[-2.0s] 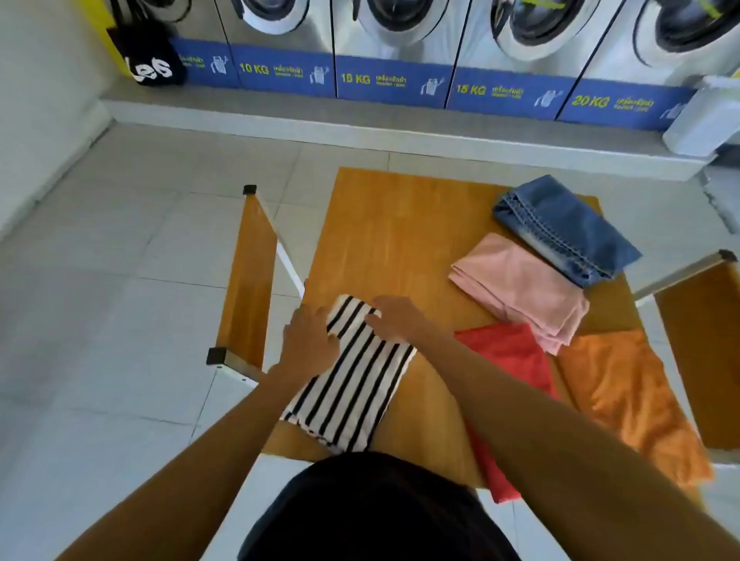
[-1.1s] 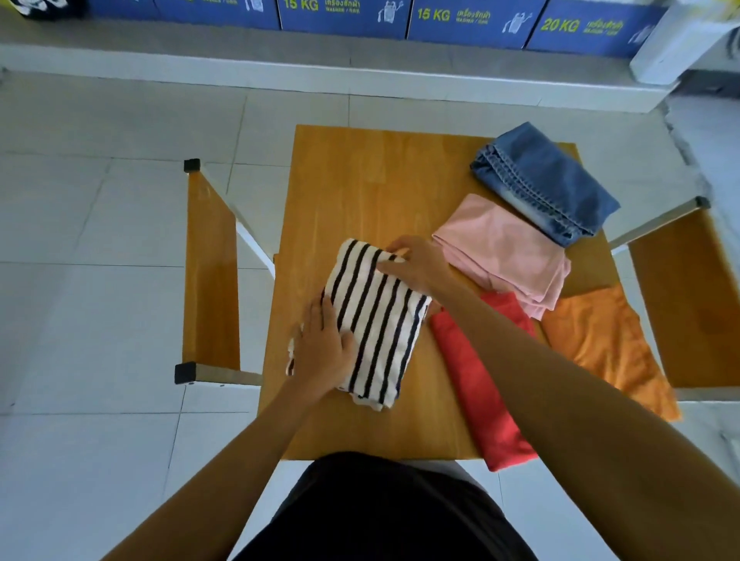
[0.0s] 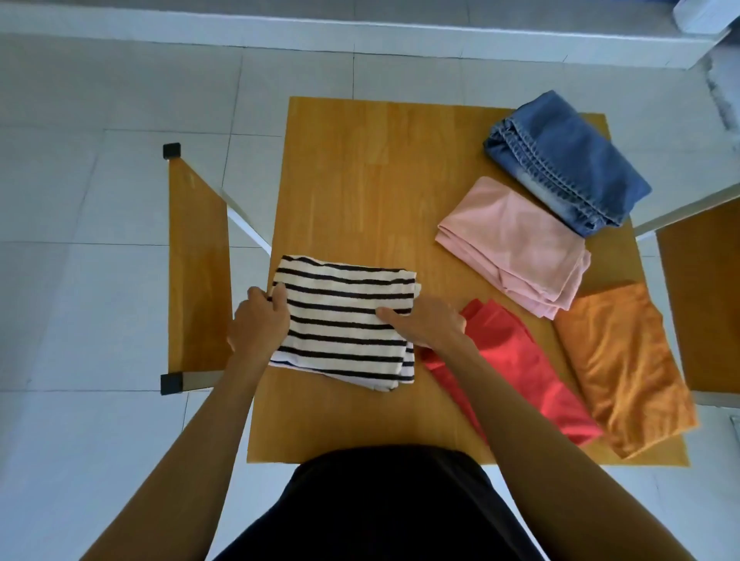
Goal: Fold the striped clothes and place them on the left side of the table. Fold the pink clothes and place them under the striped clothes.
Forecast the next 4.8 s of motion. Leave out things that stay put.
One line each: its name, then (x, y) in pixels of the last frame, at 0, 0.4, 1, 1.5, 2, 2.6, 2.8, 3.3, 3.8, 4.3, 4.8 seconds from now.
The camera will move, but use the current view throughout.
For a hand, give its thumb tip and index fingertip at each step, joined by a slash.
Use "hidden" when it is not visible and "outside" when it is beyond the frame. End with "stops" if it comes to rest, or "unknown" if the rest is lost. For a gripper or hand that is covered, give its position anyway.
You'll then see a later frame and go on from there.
black and white striped garment: (345, 322) (350, 293) (351, 108) (342, 128) (350, 117) (342, 118) stops
pink garment: (513, 245) (513, 245) (513, 245) (513, 245) (513, 245) (504, 248) (502, 252) (418, 250) (339, 197) stops
red garment: (509, 376) (509, 376) (509, 376) (509, 376) (509, 376) (509, 376) (509, 376) (509, 376) (509, 376) (509, 376) (507, 393)
left hand: (281, 283)/(263, 296) (299, 256)/(284, 271) (297, 56)/(291, 87) (290, 109)/(279, 113) (334, 111)/(310, 93) (479, 184)/(457, 190) (485, 200)/(454, 215) (382, 221)/(371, 236) (294, 190)/(281, 194) (287, 191)/(271, 181) (458, 323)/(435, 312)
right hand: (378, 302)/(407, 317) (387, 253)/(404, 252) (405, 69)/(417, 73) (395, 115)/(399, 112) (403, 119)/(411, 116) (524, 176)/(527, 177) (549, 241)/(588, 246) (463, 225)/(479, 243) (388, 183)/(394, 190) (426, 204)/(430, 201) (486, 317)/(500, 313)

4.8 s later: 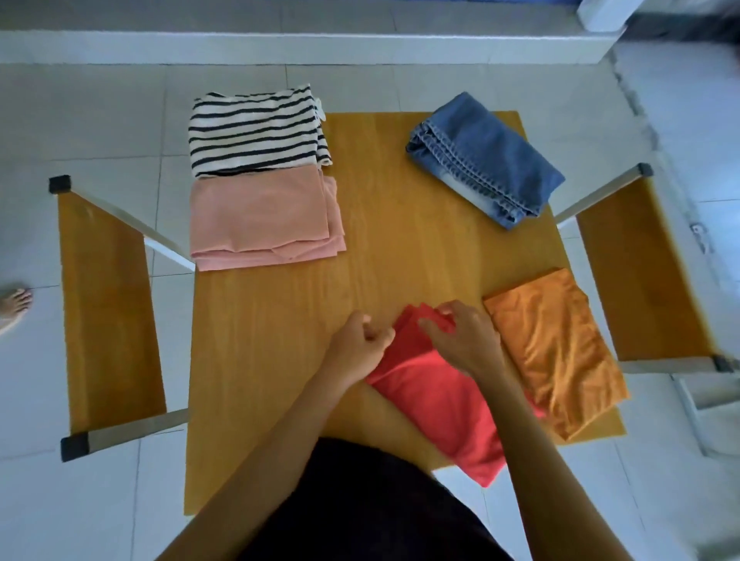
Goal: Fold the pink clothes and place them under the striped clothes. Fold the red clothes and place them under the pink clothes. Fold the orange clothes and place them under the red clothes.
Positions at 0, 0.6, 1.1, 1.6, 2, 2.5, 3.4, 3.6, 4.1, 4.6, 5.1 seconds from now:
red garment: (445, 393) (353, 370) (281, 335) (273, 311) stops
orange garment: (557, 350) (557, 350) (557, 350) (557, 350) (557, 350) (557, 350) (471, 340) (444, 363) (381, 387) (327, 388) (291, 393)
left hand: (392, 330)/(372, 320) (291, 357)/(287, 370) (197, 329)/(201, 334) (188, 306)/(200, 318) (200, 326)/(202, 309) (384, 347)/(405, 341) (478, 400)/(450, 393) (419, 412)/(413, 406) (344, 419)/(343, 426) (258, 395)/(243, 394) (204, 397)/(194, 398)
right hand: (419, 320)/(435, 312) (410, 355)/(451, 350) (331, 296)/(353, 284) (332, 278)/(342, 280) (362, 301)/(366, 301) (460, 319)/(454, 317) (508, 379)/(527, 348) (501, 381)/(497, 378) (422, 356)/(445, 333) (372, 370)/(380, 357) (337, 390)/(359, 369)

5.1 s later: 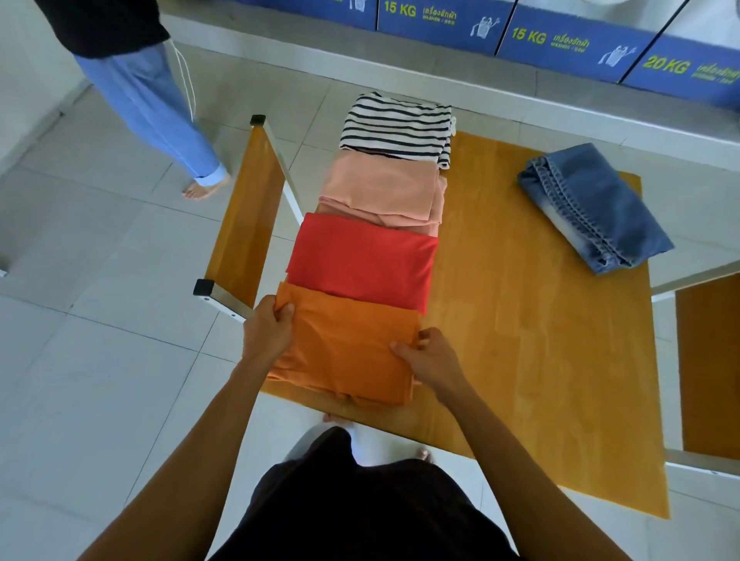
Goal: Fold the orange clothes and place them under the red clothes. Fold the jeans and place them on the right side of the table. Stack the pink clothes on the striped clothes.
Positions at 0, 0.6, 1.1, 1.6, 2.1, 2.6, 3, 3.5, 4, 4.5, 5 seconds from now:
orange garment: (345, 345) (346, 352) (338, 370) stops
blue jeans: (593, 207) (593, 207) (593, 207) (593, 207) (601, 204) (539, 179) (511, 158) (517, 155) stops
left hand: (291, 300)/(280, 303) (286, 302)/(276, 296) (392, 274)/(402, 262) (492, 216)/(502, 211) (553, 164)/(547, 148) (491, 176)/(474, 158) (468, 174)/(464, 157) (468, 168)/(458, 147) (398, 200)/(396, 189) (343, 174)/(341, 174) (342, 149)/(336, 181)
right hand: (392, 341)/(414, 337) (390, 349)/(411, 351) (450, 300)/(449, 300) (562, 254)/(556, 249) (619, 239)/(646, 254) (577, 202)/(599, 200) (556, 171)/(570, 162) (561, 178)/(573, 165) (491, 218)/(488, 205) (454, 208)/(469, 198) (435, 170)/(441, 211)

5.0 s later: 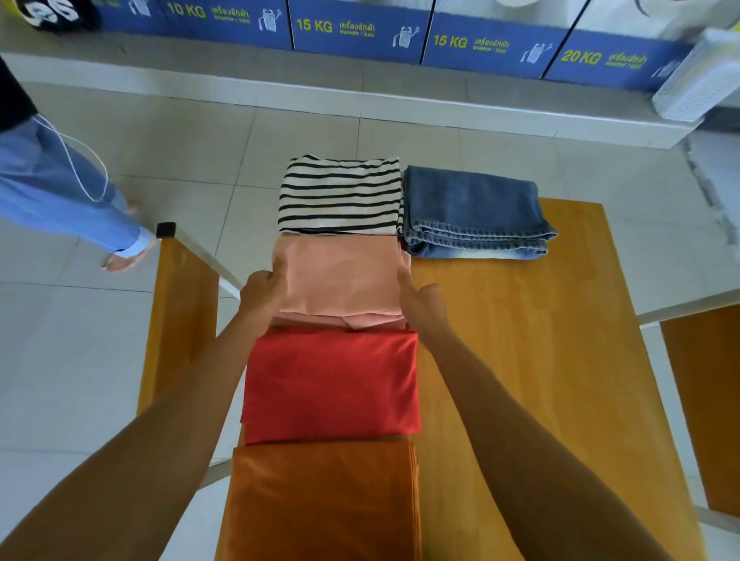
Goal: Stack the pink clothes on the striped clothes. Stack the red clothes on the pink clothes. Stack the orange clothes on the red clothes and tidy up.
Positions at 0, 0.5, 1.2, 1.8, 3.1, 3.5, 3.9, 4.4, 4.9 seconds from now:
pink garment: (341, 280) (340, 275) (347, 188) (343, 190) (343, 214) stops
red garment: (332, 385) (332, 385) (332, 385) (332, 385) (342, 305) (348, 152) (349, 169) (341, 186) (341, 186)
left hand: (282, 251)/(282, 290) (295, 249)/(284, 265) (294, 187)/(293, 190) (284, 196)/(281, 192) (288, 261)/(280, 280) (292, 110)/(285, 144) (284, 144)/(284, 168) (261, 173)/(257, 183) (272, 418)/(261, 405)
right hand: (399, 260)/(411, 293) (384, 266)/(388, 273) (397, 183)/(401, 195) (399, 180)/(402, 187) (402, 273)/(399, 283) (409, 123)/(408, 142) (403, 157)/(408, 172) (435, 173)/(427, 200) (403, 381)/(403, 395)

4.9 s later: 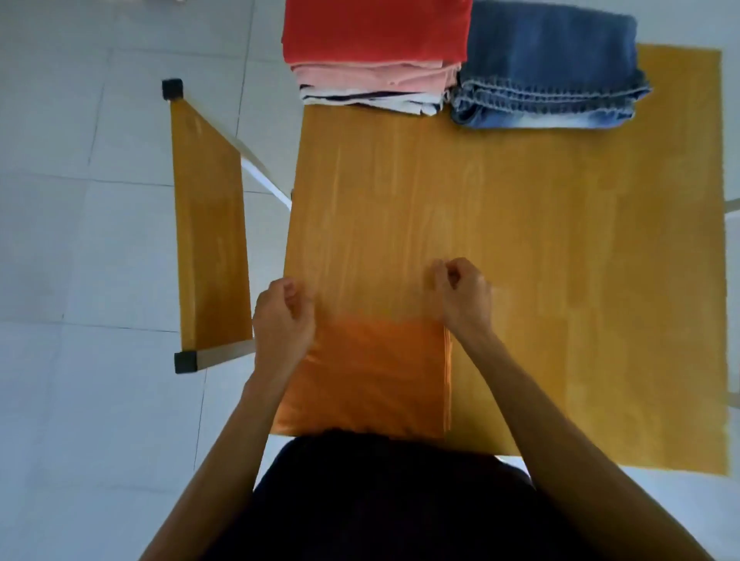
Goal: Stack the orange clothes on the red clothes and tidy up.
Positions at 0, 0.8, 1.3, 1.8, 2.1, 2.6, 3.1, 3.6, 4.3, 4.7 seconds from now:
orange garment: (364, 377) (361, 344) (375, 189) outside outside outside outside outside outside outside
left hand: (309, 291)/(297, 280) (301, 303)/(304, 319) (297, 109)/(302, 140) outside outside outside outside outside outside outside
right hand: (441, 259)/(439, 274) (425, 323)/(444, 342) (464, 131)/(472, 160) outside outside outside outside outside (456, 16)/(456, 49) (456, 48)/(450, 68)

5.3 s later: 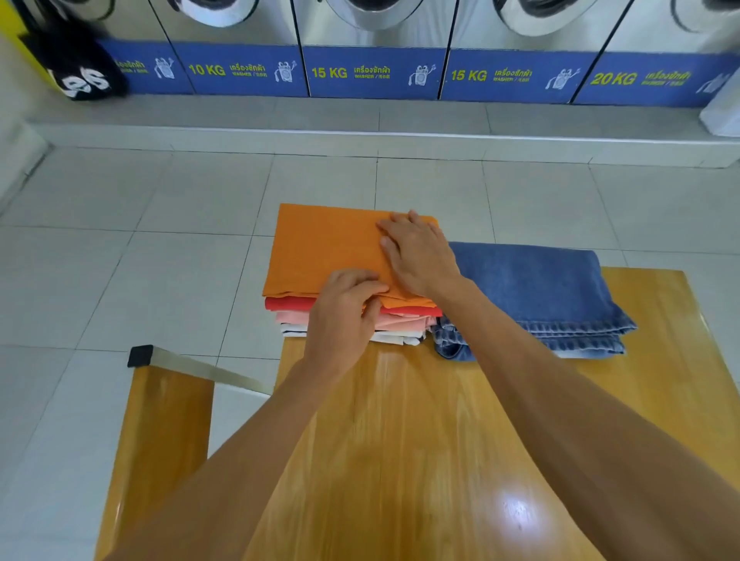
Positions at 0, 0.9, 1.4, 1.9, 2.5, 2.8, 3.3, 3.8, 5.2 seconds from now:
black and white striped garment: (387, 338) (387, 338) (387, 338) (387, 338) (387, 338) (387, 338) (387, 338) (387, 338) (351, 337)
pink garment: (393, 324) (393, 324) (393, 324) (393, 324) (393, 324) (393, 324) (393, 324) (393, 324) (350, 325)
red garment: (295, 304) (295, 304) (295, 304) (295, 304) (295, 304) (295, 304) (295, 304) (295, 304) (347, 315)
orange garment: (351, 256) (351, 255) (350, 255) (351, 255) (351, 256) (353, 256) (352, 261) (357, 262) (352, 271)
left hand: (378, 299)/(384, 283) (380, 286)/(381, 281) (385, 290)/(390, 276) (380, 281)/(385, 260) (376, 300)/(383, 261) (360, 263)/(383, 245) (317, 245)/(305, 219) (349, 242)/(335, 213) (275, 234)/(283, 255)
right hand: (386, 236)/(382, 221) (389, 230)/(384, 222) (428, 242)/(446, 251) (421, 275)/(435, 276) (426, 288)/(436, 289) (467, 228)/(461, 219) (383, 246)/(398, 219) (375, 243)/(389, 216) (417, 240)/(425, 255)

